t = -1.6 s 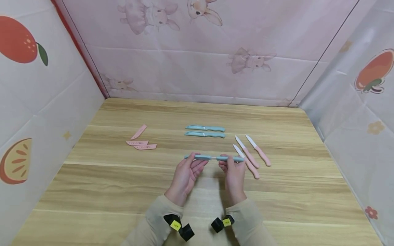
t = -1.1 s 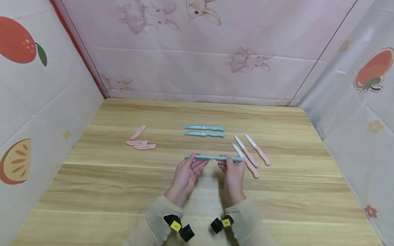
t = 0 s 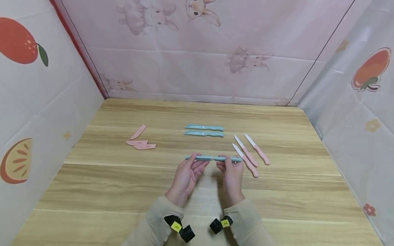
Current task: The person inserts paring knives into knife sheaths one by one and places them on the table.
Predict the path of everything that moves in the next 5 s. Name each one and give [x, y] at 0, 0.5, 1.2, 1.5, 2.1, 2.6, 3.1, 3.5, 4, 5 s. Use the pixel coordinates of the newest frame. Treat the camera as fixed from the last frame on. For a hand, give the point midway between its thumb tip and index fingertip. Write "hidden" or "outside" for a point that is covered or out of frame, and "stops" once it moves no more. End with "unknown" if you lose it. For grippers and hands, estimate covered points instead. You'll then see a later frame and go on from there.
blue paring knife: [223, 159] [223, 158] [218, 145] [214, 142] [212, 137] stops
blue knife sheath: [199, 158] [200, 158] [196, 147] [195, 140] stops
pink knife sheath: [139, 132] [139, 132] [139, 132] [139, 132] [139, 132] [139, 132] [140, 130] [141, 129] [153, 125] [186, 147]
left hand: [195, 154] [196, 154] [187, 144] [186, 138] [186, 135] [188, 134] [156, 125] [136, 132] [152, 125] [177, 146]
right hand: [225, 157] [225, 156] [225, 146] [224, 144] [228, 147] [236, 146] [240, 148] [259, 143] [264, 148] [261, 157]

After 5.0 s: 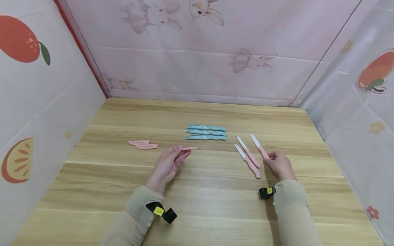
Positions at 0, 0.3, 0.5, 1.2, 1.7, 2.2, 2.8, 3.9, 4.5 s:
pink paring knife: [262, 150] [263, 150] [270, 147] [258, 150] [240, 156] [240, 155] [236, 162] stops
pink knife sheath: [189, 148] [190, 152] [190, 151] [197, 155] [200, 155] [200, 154] [199, 157] stops
left hand: [180, 147] [181, 148] [182, 148] [189, 150] [192, 150] stops
right hand: [263, 158] [266, 156] [270, 149] [269, 148] [248, 150] [246, 150] [243, 155] stops

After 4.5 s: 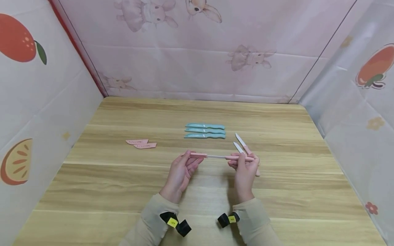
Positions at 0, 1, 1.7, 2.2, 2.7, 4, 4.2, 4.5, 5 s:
pink paring knife: [234, 158] [231, 157] [230, 157] [229, 157] [229, 157] [227, 156] stops
right hand: [241, 152] [237, 151] [237, 153] [236, 153] [236, 153] [233, 152] stops

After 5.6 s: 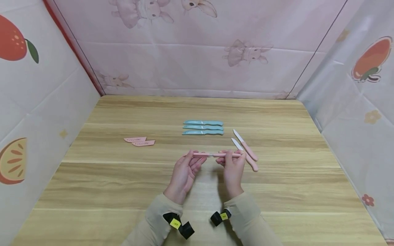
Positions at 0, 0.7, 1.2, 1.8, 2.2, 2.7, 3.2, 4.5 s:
pink paring knife: [223, 155] [222, 156] [216, 149] [210, 139] stops
pink knife sheath: [200, 154] [201, 155] [195, 149] [192, 139] stops
left hand: [192, 151] [193, 151] [185, 146] [181, 138] [181, 137] [181, 137] [159, 116] [141, 147]
right hand: [229, 150] [228, 150] [228, 146] [229, 142] [239, 143] [245, 148] [247, 158] [245, 163]

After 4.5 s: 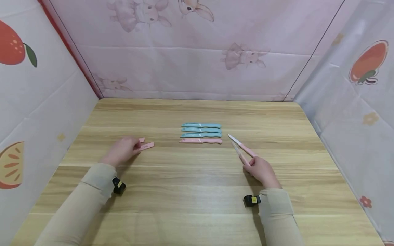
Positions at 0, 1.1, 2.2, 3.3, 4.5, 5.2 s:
pink paring knife: [243, 159] [233, 149] [224, 145] [226, 148] [220, 152] [217, 152]
pink knife sheath: [145, 146] [189, 157] [194, 154] stops
left hand: [139, 150] [178, 156] [185, 151] stops
right hand: [242, 165] [242, 145] [231, 149] [228, 149] [224, 151] [224, 150]

